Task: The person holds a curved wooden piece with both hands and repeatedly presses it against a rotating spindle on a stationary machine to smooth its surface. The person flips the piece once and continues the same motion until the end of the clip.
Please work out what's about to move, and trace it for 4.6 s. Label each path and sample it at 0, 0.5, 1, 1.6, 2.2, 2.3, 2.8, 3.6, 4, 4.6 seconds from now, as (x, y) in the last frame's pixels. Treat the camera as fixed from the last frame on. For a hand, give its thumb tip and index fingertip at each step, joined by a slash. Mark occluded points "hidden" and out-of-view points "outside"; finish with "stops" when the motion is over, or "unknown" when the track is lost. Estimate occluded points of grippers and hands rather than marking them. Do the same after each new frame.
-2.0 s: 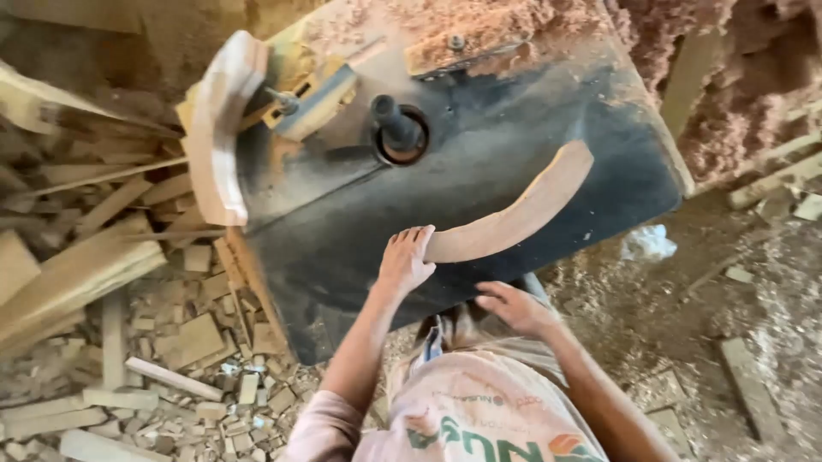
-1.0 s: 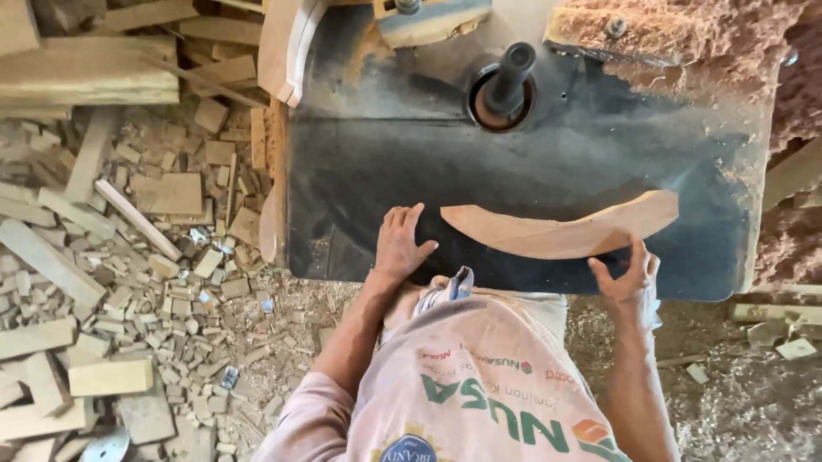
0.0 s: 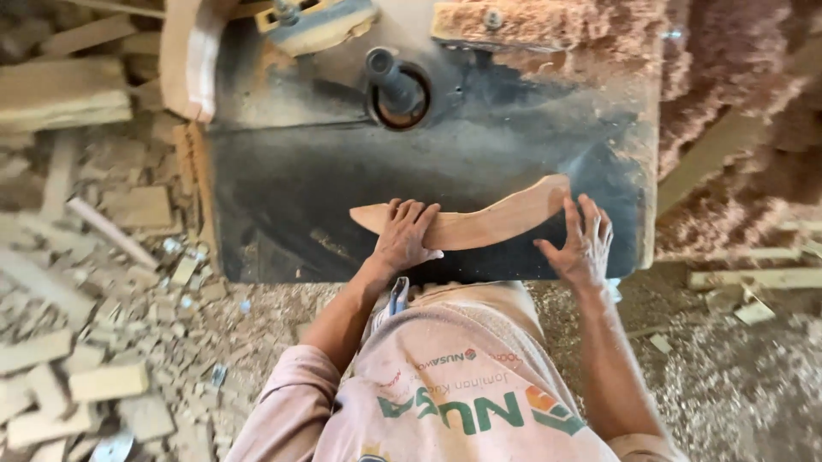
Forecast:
curved wooden piece: (475, 230) (463, 181) (445, 175) (415, 156) (411, 135) (409, 134) (407, 127) (403, 126) (400, 126) (395, 127)
left hand: (437, 255)/(437, 205) (404, 201)/(383, 181) (405, 216)/(364, 181) (384, 188)/(349, 161) (376, 167)/(339, 136) (374, 166)/(338, 134) (374, 144)/(329, 128) (370, 144)/(324, 128) (365, 147)/(322, 129) (360, 151)/(319, 132)
right hand: (541, 242)/(566, 199) (521, 182)/(538, 166) (502, 206)/(511, 184) (463, 180)/(469, 160) (456, 155)/(462, 139) (455, 152)/(458, 138) (451, 144)/(454, 135) (444, 142)/(447, 132) (442, 140)/(444, 132) (439, 140)/(440, 130)

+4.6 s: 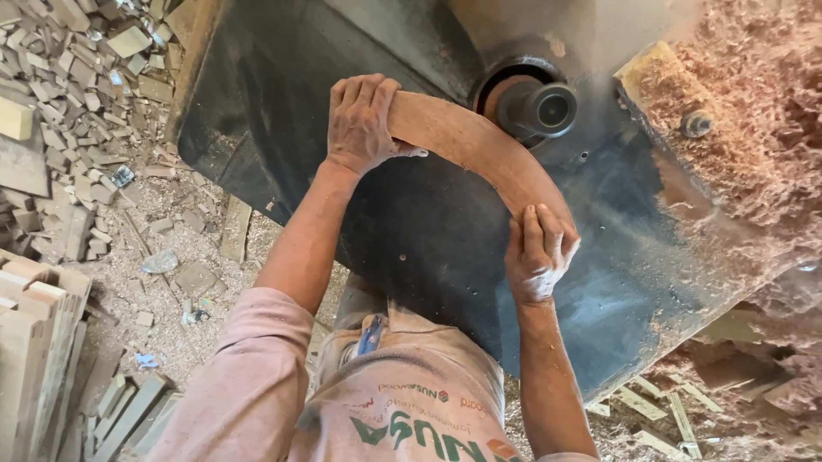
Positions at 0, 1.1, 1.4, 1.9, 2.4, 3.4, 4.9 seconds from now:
curved wooden piece: (483, 145) (470, 140) (466, 139) (459, 134) (465, 150) (461, 133) (444, 119)
left hand: (425, 141)/(395, 89) (415, 139)/(379, 87) (410, 138)/(376, 88) (404, 138)/(366, 85) (403, 151)/(384, 97) (404, 139)/(379, 81) (381, 131)/(350, 71)
right hand: (520, 217)/(529, 208) (512, 210)/(519, 201) (510, 207)/(516, 198) (504, 201)/(510, 192) (501, 222)/(513, 211) (505, 205)/(513, 193) (491, 183)/(494, 173)

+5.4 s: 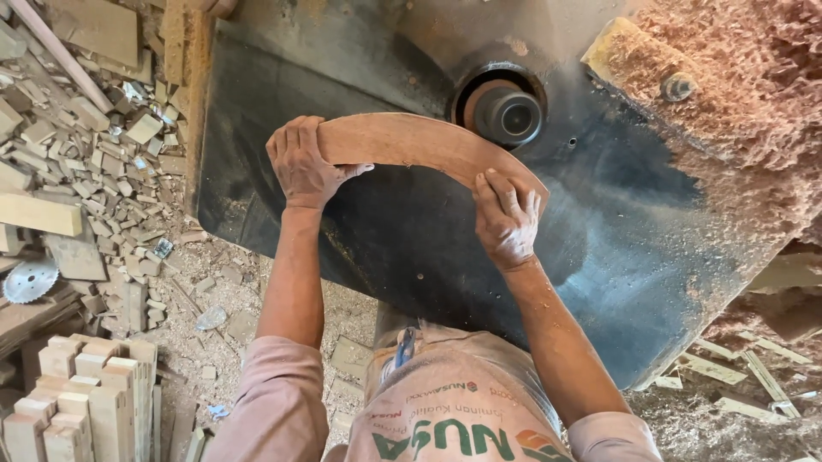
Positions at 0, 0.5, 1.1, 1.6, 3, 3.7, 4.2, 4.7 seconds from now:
curved wooden piece: (419, 140) (412, 138) (402, 137) (397, 137) (382, 134) (369, 132) (353, 148) (414, 155)
left hand: (370, 166)/(322, 123) (361, 164)/(315, 124) (355, 166)/(305, 127) (349, 166)/(299, 129) (336, 166)/(278, 136) (327, 169)/(268, 142) (321, 183)/(265, 155) (367, 174)/(327, 141)
right hand: (478, 189)/(476, 176) (471, 183)/(469, 173) (464, 180)/(462, 170) (457, 177)/(454, 167) (440, 169)/(436, 159) (433, 165)/(423, 155) (418, 182)/(412, 172) (473, 207)/(480, 192)

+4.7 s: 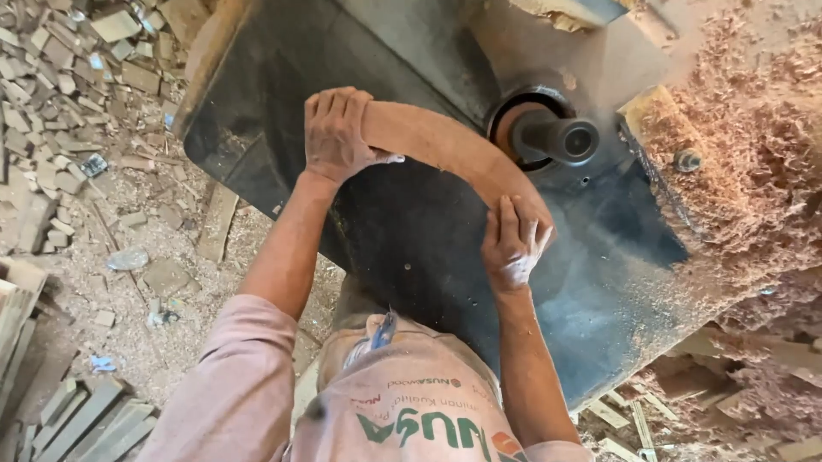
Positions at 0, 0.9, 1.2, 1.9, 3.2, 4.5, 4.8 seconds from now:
curved wooden piece: (451, 145) (445, 127) (441, 125) (429, 121) (412, 115) (400, 112) (395, 111)
left hand: (392, 150)/(369, 102) (393, 130)/(355, 86) (397, 131)/(349, 87) (386, 130)/(337, 87) (363, 137)/(318, 90) (352, 137)/(302, 93) (349, 134)/(297, 95)
right hand: (492, 211)/(504, 199) (494, 190)/(499, 180) (490, 187)/(496, 176) (482, 180)/(488, 168) (466, 168)/(470, 154) (456, 159)/(459, 144) (453, 157)/(455, 143)

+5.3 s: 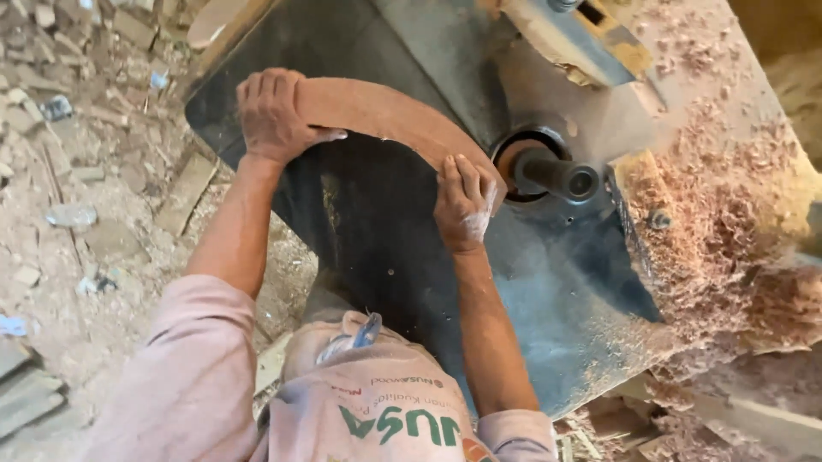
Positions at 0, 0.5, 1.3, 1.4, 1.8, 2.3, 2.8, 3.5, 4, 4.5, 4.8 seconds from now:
curved wooden piece: (392, 113) (429, 138) (433, 125) (434, 125) (432, 122) (428, 119) (423, 115) (419, 113) (415, 111) (410, 108) (408, 108)
left hand: (348, 131)/(298, 84) (389, 139)/(353, 92) (394, 129)/(347, 81) (394, 129)/(346, 80) (394, 125)/(348, 80) (388, 128)/(342, 75) (383, 124)/(337, 76) (379, 127)/(330, 74) (373, 125)/(324, 74) (369, 124)/(319, 74) (368, 121)/(315, 76)
right hand: (445, 169)/(447, 160) (475, 203)/(480, 196) (479, 191)/(485, 182) (480, 190)/(485, 182) (478, 188)/(483, 179) (476, 183)/(481, 174) (473, 178)/(478, 169) (467, 174)/(475, 163) (464, 170)/(470, 159) (461, 167)/(468, 155) (459, 163)/(465, 153)

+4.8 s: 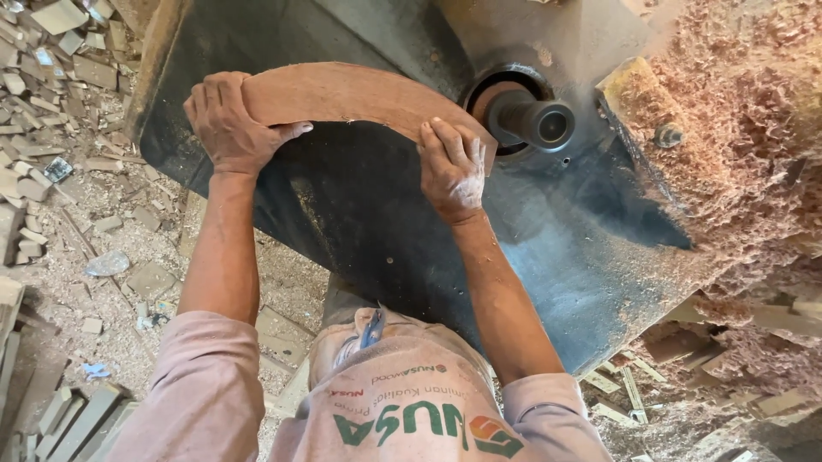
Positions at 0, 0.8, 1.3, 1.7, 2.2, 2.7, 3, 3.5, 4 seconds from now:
curved wooden piece: (349, 92) (338, 100) (430, 153) (443, 139) (443, 124) (439, 120) (435, 117) (430, 114) (428, 122)
left hand: (314, 117)/(244, 85) (299, 133)/(234, 96) (376, 160)/(344, 107) (385, 147)/(359, 89) (383, 132)/(355, 72) (378, 130)/(350, 69) (373, 128)/(344, 68) (365, 125)/(337, 66) (367, 133)/(334, 76)
right hand: (421, 137)/(423, 125) (409, 146)/(408, 133) (474, 222)/(488, 206) (484, 209)/(495, 198) (488, 195)/(498, 181) (486, 191)/(495, 177) (483, 188)/(492, 173) (480, 181)/(488, 166) (477, 188)/(484, 173)

